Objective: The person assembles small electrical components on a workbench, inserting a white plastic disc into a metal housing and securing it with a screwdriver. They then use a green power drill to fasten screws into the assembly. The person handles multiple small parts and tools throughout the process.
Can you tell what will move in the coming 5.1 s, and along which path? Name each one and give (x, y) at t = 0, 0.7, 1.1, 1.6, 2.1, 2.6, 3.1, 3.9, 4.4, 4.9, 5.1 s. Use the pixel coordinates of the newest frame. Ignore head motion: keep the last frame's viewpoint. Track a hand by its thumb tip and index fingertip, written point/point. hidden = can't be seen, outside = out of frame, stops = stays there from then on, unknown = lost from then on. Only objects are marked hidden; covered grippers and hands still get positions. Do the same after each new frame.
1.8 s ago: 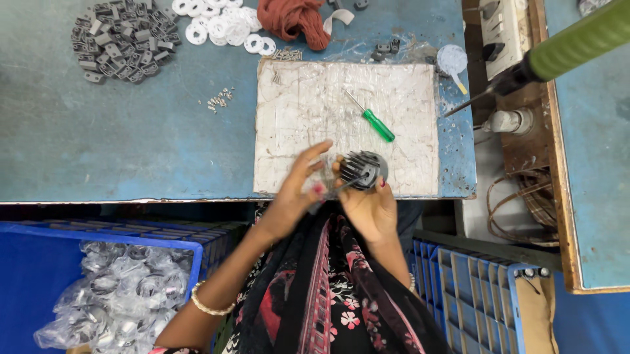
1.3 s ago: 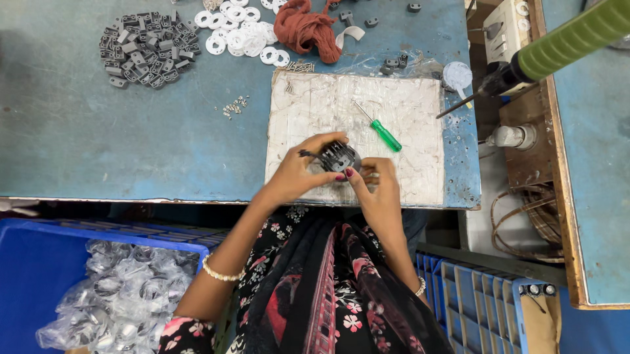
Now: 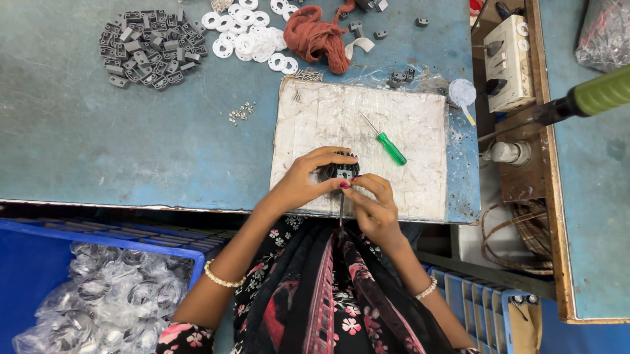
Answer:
small grey plastic clamp: (394, 84) (377, 122) (367, 145) (341, 173) (343, 172) (342, 173) (346, 172) (344, 172) (347, 174) stops
small metal screw: hidden hidden hidden hidden hidden hidden hidden (352, 153) (356, 173) hidden hidden
left hand: (345, 185)/(352, 160) (346, 182)/(349, 171) (345, 189)/(347, 172) (345, 189)/(342, 145) (345, 188)/(345, 156) (346, 188)/(344, 160) (345, 180)/(345, 169) stops
right hand: (357, 197)/(345, 188) (390, 87)/(386, 75) (374, 151)/(376, 139) (351, 181)/(355, 175) (352, 180)/(351, 166) (352, 181)/(351, 171) (349, 104)/(344, 98) (356, 152)/(356, 147) (366, 176)/(363, 167) (324, 76)/(323, 68) (328, 78)/(329, 74)

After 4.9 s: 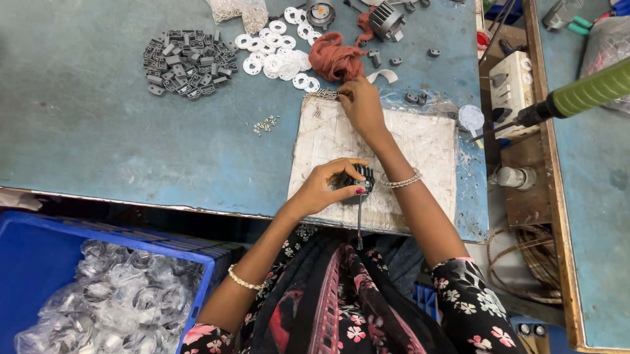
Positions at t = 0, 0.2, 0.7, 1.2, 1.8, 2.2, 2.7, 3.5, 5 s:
green electric screwdriver: (586, 93) (586, 93) (586, 93) (586, 93) (495, 130) (411, 114) (365, 108) (387, 112) (410, 116)
small metal screw: hidden (343, 99) (356, 176) hidden hidden hidden hidden hidden hidden
right hand: (339, 95)/(340, 88) (345, 96)/(346, 93) (360, 181)/(360, 173) (445, 145)/(492, 123) outside/(560, 58) (585, 110)/(474, 91) (553, 109)/(453, 83) (538, 102)/(436, 96) (550, 96)/(440, 98)

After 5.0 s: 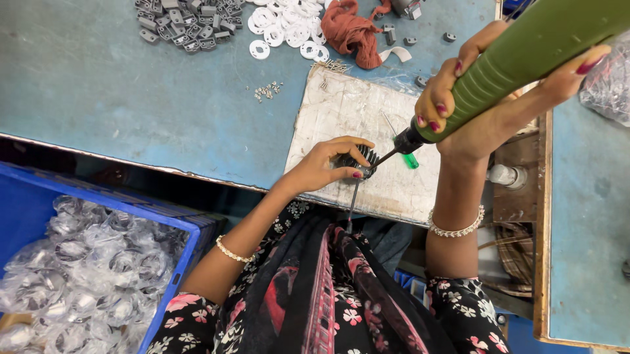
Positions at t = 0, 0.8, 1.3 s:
green electric screwdriver: (507, 69) (510, 64) (490, 61)
right hand: (589, 88)/(468, 85) (591, 97)/(476, 70) (543, 77)/(476, 50)

